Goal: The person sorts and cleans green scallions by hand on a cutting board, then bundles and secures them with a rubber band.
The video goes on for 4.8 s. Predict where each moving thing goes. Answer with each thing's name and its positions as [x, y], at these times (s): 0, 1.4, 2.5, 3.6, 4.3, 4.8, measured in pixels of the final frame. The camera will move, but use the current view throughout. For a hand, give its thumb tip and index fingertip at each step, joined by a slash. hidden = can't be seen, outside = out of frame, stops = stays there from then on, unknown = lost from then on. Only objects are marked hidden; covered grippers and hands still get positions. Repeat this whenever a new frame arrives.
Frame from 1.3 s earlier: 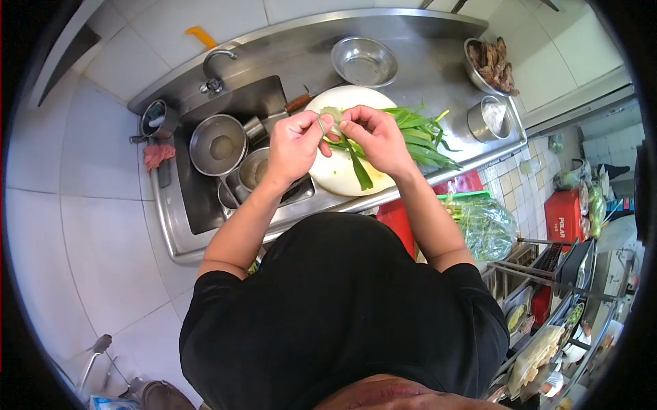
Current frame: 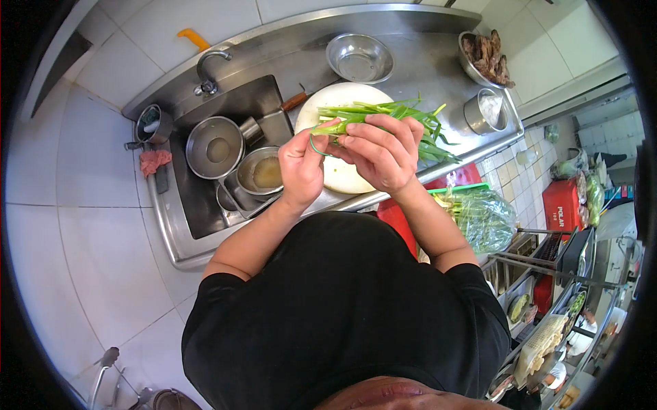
bunch of green scallions: [390, 117] [390, 117] [396, 134] [400, 137] [391, 134] [391, 132]
single leafy scallion: [344, 129] [326, 144] hidden hidden hidden hidden
left hand: [319, 131]/[339, 120] [304, 146]/[311, 144] [339, 155]/[328, 137] [355, 142]/[347, 119] [302, 145]/[285, 124] [336, 125]/[337, 90]
right hand: [342, 141]/[350, 134] [326, 143]/[323, 122] [356, 139]/[361, 108] [359, 137]/[364, 113] [363, 137]/[364, 117] [362, 130]/[356, 110]

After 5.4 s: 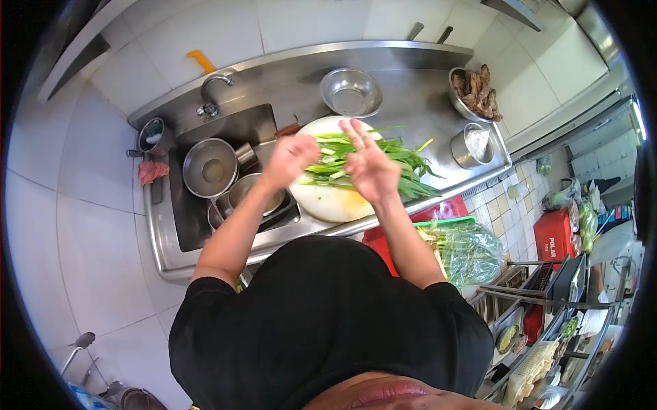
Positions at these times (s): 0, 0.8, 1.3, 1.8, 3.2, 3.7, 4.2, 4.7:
bunch of green scallions: [370, 162] [370, 162] [370, 162] [365, 162] [367, 172] [366, 175] [372, 177] [370, 170]
left hand: [312, 141]/[308, 161] [318, 183]/[318, 187] [328, 199]/[316, 210] [310, 225]/[305, 192] [332, 178]/[337, 146] [313, 168]/[305, 156] [320, 165]/[318, 148] [309, 154]/[302, 170]
right hand: [364, 139]/[354, 124] [337, 193]/[333, 192] [339, 178]/[348, 195] [334, 204]/[339, 151] [337, 175]/[338, 156] [343, 178]/[342, 164] [343, 182]/[345, 171] [349, 170]/[349, 154]

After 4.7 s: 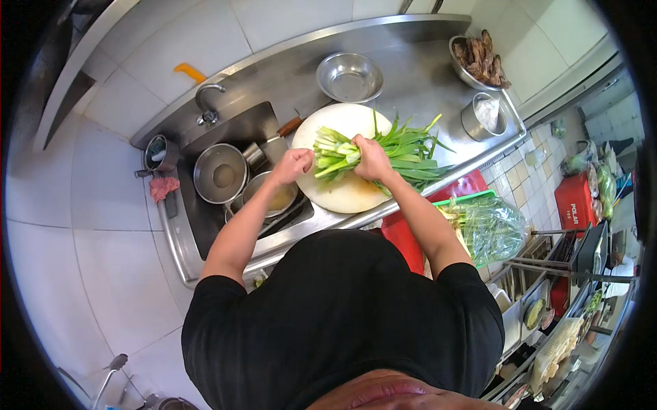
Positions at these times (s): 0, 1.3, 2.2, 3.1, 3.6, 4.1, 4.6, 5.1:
bunch of green scallions: [378, 157] [375, 153] [372, 156] [367, 138] [364, 139] [365, 151] [364, 152] [361, 157]
left hand: [311, 150]/[307, 166] [323, 177]/[313, 173] [324, 195]/[317, 163] [289, 141]/[301, 144] [273, 142]/[297, 133] [286, 135]/[292, 138] [298, 147]/[294, 143] [301, 145]/[302, 142]
right hand: [356, 160]/[354, 143] [350, 154]/[347, 136] [360, 167]/[358, 148] [343, 138]/[352, 118] [341, 139]/[343, 119] [339, 151]/[339, 130] [339, 154]/[340, 134] [335, 156]/[337, 136]

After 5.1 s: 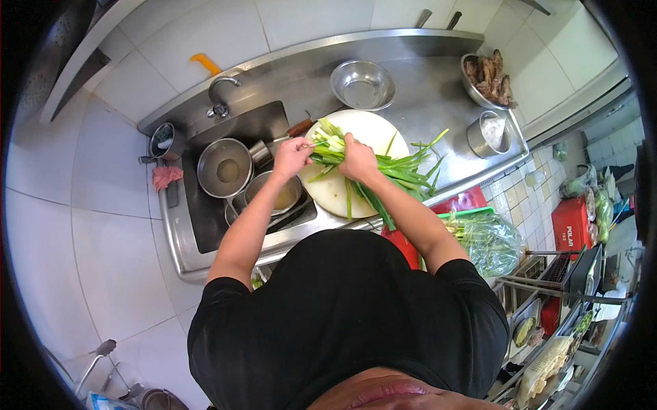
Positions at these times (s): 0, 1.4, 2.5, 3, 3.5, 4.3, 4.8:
bunch of green scallions: [370, 164] [385, 148] [385, 163] [434, 132] [431, 137] [399, 169] [399, 169]
green rubber band: hidden [377, 141] [367, 146] [432, 108] [400, 133] [364, 160] [364, 160]
thin light-green scallion stalk: [438, 137] [438, 137] [438, 137] hidden hidden [447, 135] [421, 129]
small scallion scrap: hidden hidden hidden [352, 164] [356, 182] [346, 181] [349, 196]
left hand: [312, 147]/[313, 144] [357, 162]/[356, 142] [339, 157]/[340, 134] [341, 165]/[334, 140] [344, 183]/[346, 181] [340, 182]/[343, 175] [343, 194]/[346, 192]
right hand: [344, 160]/[348, 141] [383, 125]/[384, 113] [368, 146]/[382, 119] [418, 125]/[425, 91] [412, 135]/[405, 114] [430, 129]/[439, 138] [424, 138]/[430, 139]

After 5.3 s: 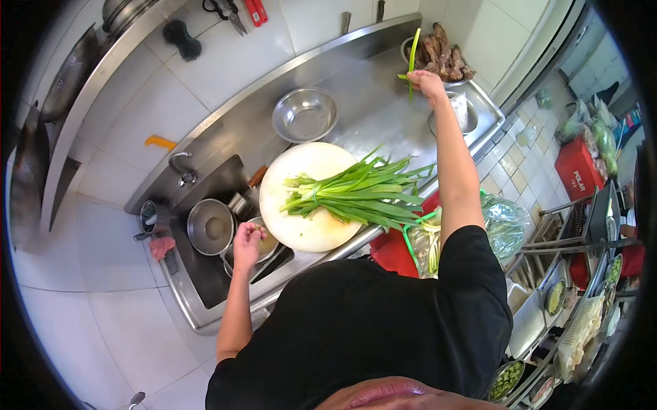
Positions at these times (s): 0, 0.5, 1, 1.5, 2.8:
thin light-green scallion stalk: [413, 57] [318, 180] [340, 180] [350, 190] [318, 185]
small scallion scrap: [260, 235] [247, 192] hidden hidden hidden
left hand: [259, 228]/[258, 224] [249, 200]/[250, 194] [295, 200]/[289, 193] [315, 202]/[308, 197] [314, 187]/[309, 186]
right hand: [406, 71]/[406, 73] [329, 180]/[328, 175] [361, 192]/[363, 187] [368, 201]/[370, 199] [331, 193]/[334, 190]

